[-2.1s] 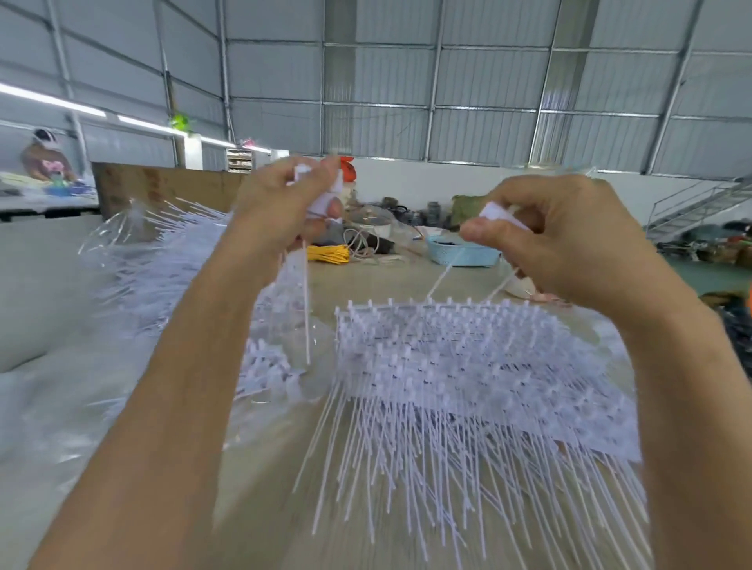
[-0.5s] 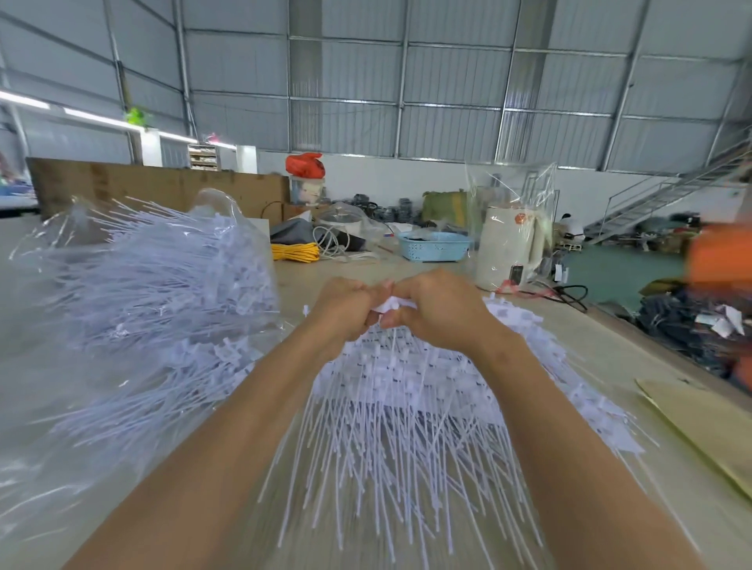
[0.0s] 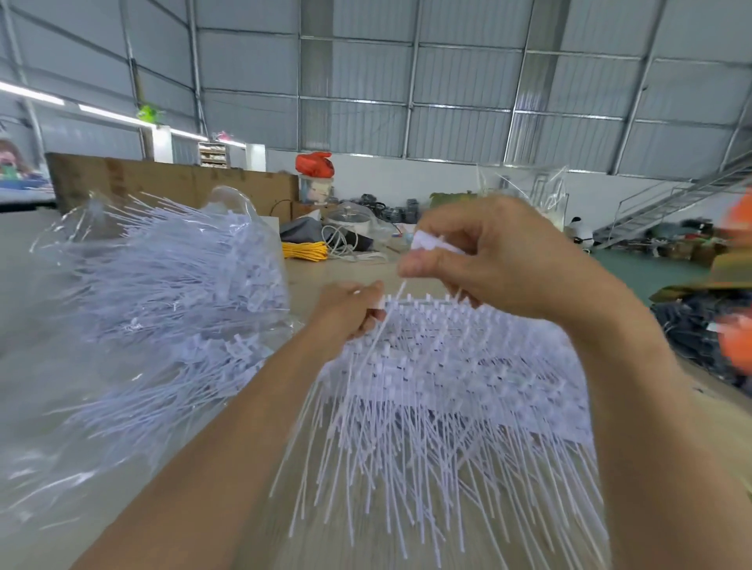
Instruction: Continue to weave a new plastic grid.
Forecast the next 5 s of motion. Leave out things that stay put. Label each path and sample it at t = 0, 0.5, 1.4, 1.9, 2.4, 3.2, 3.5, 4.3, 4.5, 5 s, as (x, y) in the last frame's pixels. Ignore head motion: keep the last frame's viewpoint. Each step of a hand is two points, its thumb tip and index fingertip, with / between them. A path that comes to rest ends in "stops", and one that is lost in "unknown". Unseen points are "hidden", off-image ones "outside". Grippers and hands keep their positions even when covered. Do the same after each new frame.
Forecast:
strip of white plastic tag ties: (435, 244) (406, 307) (494, 347) (602, 233) (551, 256) (404, 347) (404, 344) (455, 318) (447, 318) (418, 317)
small bunch of white tag ties: (374, 315) (381, 329) (371, 345) (374, 350) (376, 352) (372, 350) (372, 349) (263, 268) (230, 365) hidden
left hand: (381, 286)/(381, 304) (396, 280)/(410, 315) (378, 324)/(372, 337) (382, 331)/(387, 338) (383, 335)/(389, 334) (391, 328)/(384, 348) (390, 323)/(382, 336) (274, 268)/(266, 276) (242, 339)/(234, 332) (423, 290)/(419, 315)
right hand: (388, 259)/(419, 274) (392, 319)/(379, 278) (408, 335)/(396, 333) (573, 108)/(543, 121) (470, 230)/(452, 230) (385, 356)/(412, 366) (381, 355)/(389, 343) (414, 319)/(443, 316) (413, 320)/(427, 303) (403, 329)/(399, 293)

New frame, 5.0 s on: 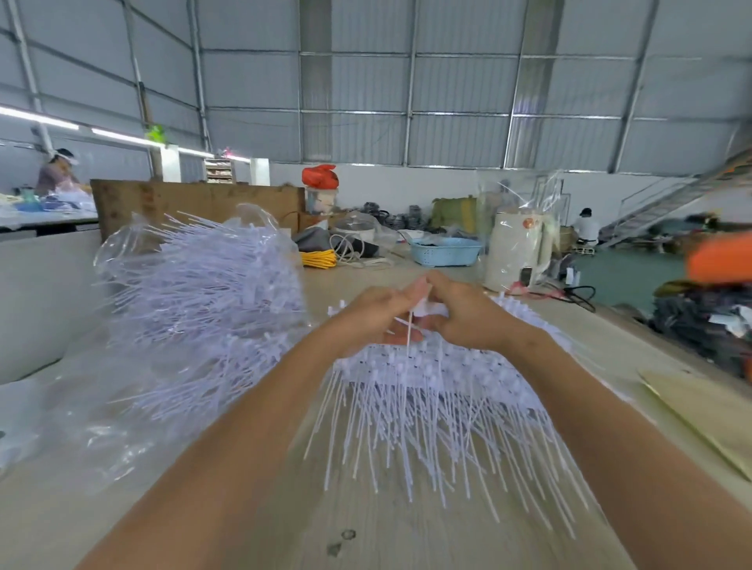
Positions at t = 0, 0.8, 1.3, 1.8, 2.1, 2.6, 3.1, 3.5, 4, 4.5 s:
strip of white plastic tag ties: (428, 309) (438, 331) (452, 294) (450, 314) (451, 328) (423, 322) (483, 323) (473, 321) (464, 323) (473, 322)
small bunch of white tag ties: hidden hidden (409, 329) (425, 331) (422, 325) (400, 333) (285, 266) (259, 351) hidden hidden
left hand: (432, 285)/(429, 308) (430, 306)/(421, 333) (416, 316)/(417, 334) (456, 305)/(448, 331) (448, 308)/(438, 329) (410, 320)/(405, 335) (303, 272)/(283, 285) (273, 342)/(260, 326) (479, 296)/(466, 319) (468, 300)/(454, 326)
right hand: (415, 320)/(411, 290) (432, 330)/(420, 319) (425, 301)/(428, 300) (432, 345)/(440, 304) (433, 341)/(441, 346) (429, 324)/(434, 334) (451, 328)/(495, 334) (443, 331)/(469, 338) (436, 332)/(444, 274) (453, 323)/(458, 335)

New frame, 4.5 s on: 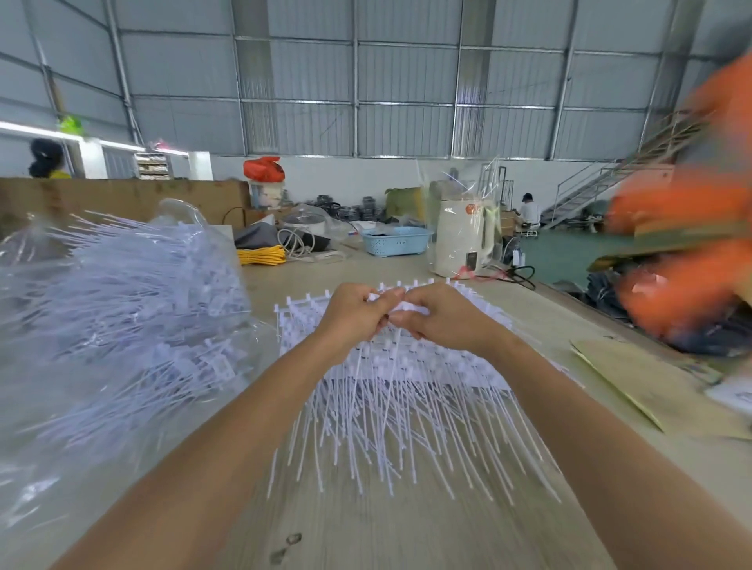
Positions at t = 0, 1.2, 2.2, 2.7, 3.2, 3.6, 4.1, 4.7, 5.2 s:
strip of white plastic tag ties: (405, 308) (361, 238) hidden hidden hidden hidden hidden hidden hidden
strip of white plastic tag ties: hidden hidden (390, 339) (395, 300) (439, 301) (489, 383) (454, 326) (455, 381) (430, 337)
left hand: (401, 286)/(388, 313) (358, 268)/(374, 248) (321, 323)/(294, 345) (316, 253)/(313, 263) (334, 273)/(337, 285) (359, 306)/(346, 332) (305, 308)/(306, 326) (330, 311)/(330, 318) (305, 280)/(339, 313)
right hand: (386, 311)/(390, 322) (366, 261)/(370, 240) (385, 345)/(385, 323) (389, 328)/(400, 287) (424, 308)/(409, 263) (353, 337)/(370, 351) (333, 309)/(330, 315) (371, 340)/(352, 326) (327, 325)/(304, 273)

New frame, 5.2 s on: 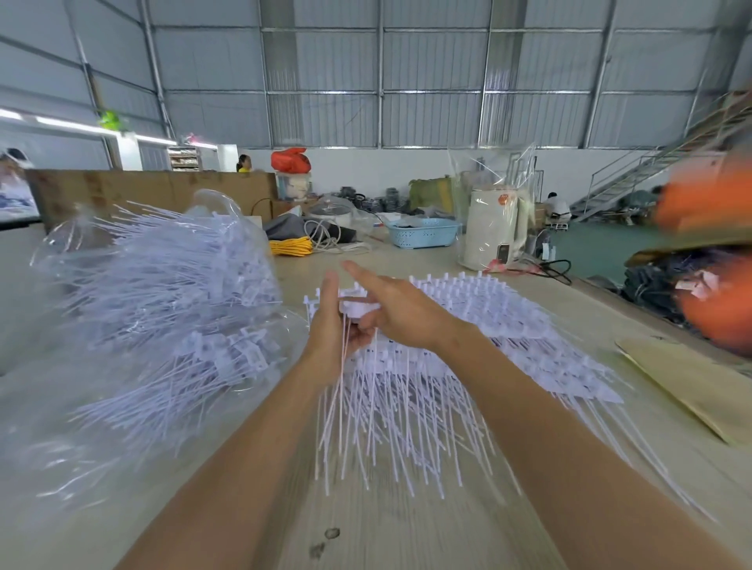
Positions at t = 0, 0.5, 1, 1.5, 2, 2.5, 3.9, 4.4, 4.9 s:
strip of white plastic tag ties: (470, 331) (479, 344) (459, 301) (520, 293) (495, 286) (490, 284) (450, 308) (433, 346) (412, 340)
small bunch of white tag ties: (349, 315) (356, 330) (353, 330) (351, 317) (370, 313) (359, 311) (316, 219) (265, 262) (237, 352)
left hand: (341, 270)/(375, 305) (373, 302)/(369, 329) (357, 307)/(354, 326) (363, 293)/(366, 296) (380, 274)/(385, 292) (355, 294)/(361, 309) (315, 178)/(327, 225) (289, 244)/(279, 255) (232, 337)/(225, 330)
right hand: (362, 317)/(339, 263) (372, 329)/(382, 333) (372, 314)/(370, 309) (377, 289)/(398, 288) (376, 298)/(396, 295) (375, 297)/(389, 304) (357, 301)/(386, 303) (350, 342)/(369, 344) (368, 357)/(368, 343)

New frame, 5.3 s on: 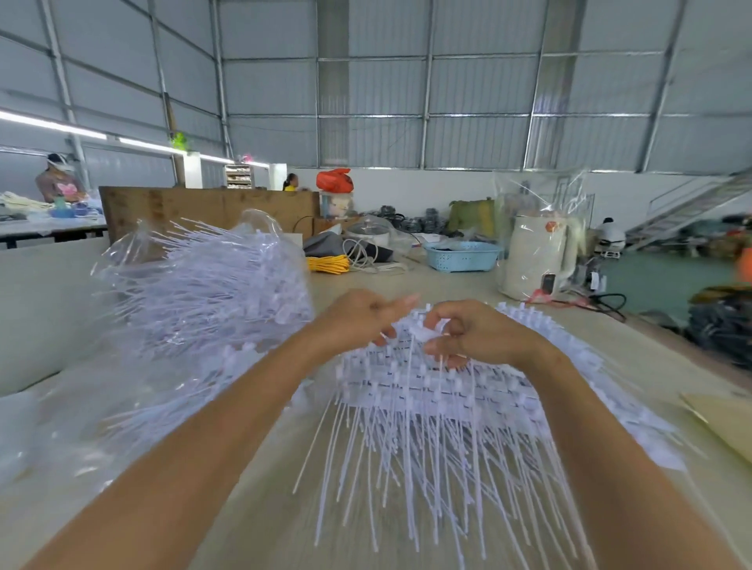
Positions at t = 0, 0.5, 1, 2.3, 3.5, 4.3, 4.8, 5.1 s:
strip of white plastic tag ties: (452, 337) (466, 340) (460, 354) (472, 256) (454, 310) (460, 331) (445, 333) (453, 350)
small bunch of white tag ties: hidden hidden hidden (418, 361) (362, 352) (258, 373) hidden hidden
left hand: (426, 294)/(403, 325) (425, 317)/(422, 336) (425, 334)/(411, 355) (428, 330)/(437, 353) (372, 322)/(370, 341) (284, 347)/(258, 343) (398, 303)/(376, 322) (438, 339)/(433, 361)
right hand: (422, 348)/(428, 339) (426, 348)/(444, 351) (419, 356)/(433, 363) (440, 252)/(427, 231) (415, 312)/(432, 330) (427, 327)/(445, 339) (421, 335)/(428, 319) (438, 357)/(441, 344)

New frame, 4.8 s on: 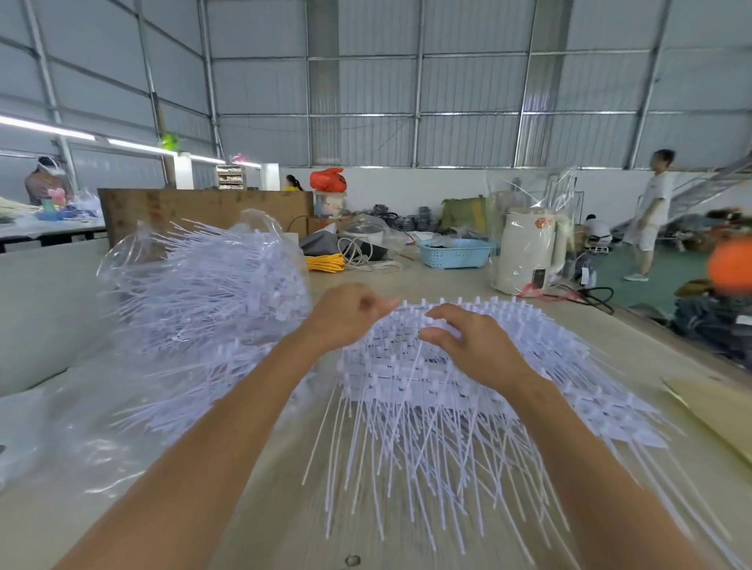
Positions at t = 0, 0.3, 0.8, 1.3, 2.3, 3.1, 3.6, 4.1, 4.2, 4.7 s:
strip of white plastic tag ties: (442, 326) (449, 341) (465, 357) (459, 308) (447, 349) (479, 311) (476, 312) (459, 316) (470, 318) (470, 327)
small bunch of white tag ties: hidden hidden hidden (378, 327) (415, 343) (291, 252) (262, 378) hidden hidden hidden
left hand: (397, 298)/(375, 316) (435, 332)/(431, 352) (427, 328)/(417, 358) (388, 312)/(390, 341) (436, 328)/(428, 356) (330, 252)/(298, 268) (278, 366)/(249, 314) (486, 314)/(473, 338) (473, 309)/(461, 336) (456, 306)/(450, 335)
right hand: (419, 328)/(426, 313) (436, 348)/(438, 336) (427, 348)/(426, 340) (425, 308)/(436, 310) (430, 355)/(437, 359) (458, 308)/(478, 311) (459, 314)/(477, 318) (450, 323)/(459, 306) (448, 328)/(461, 308) (457, 326)/(461, 327)

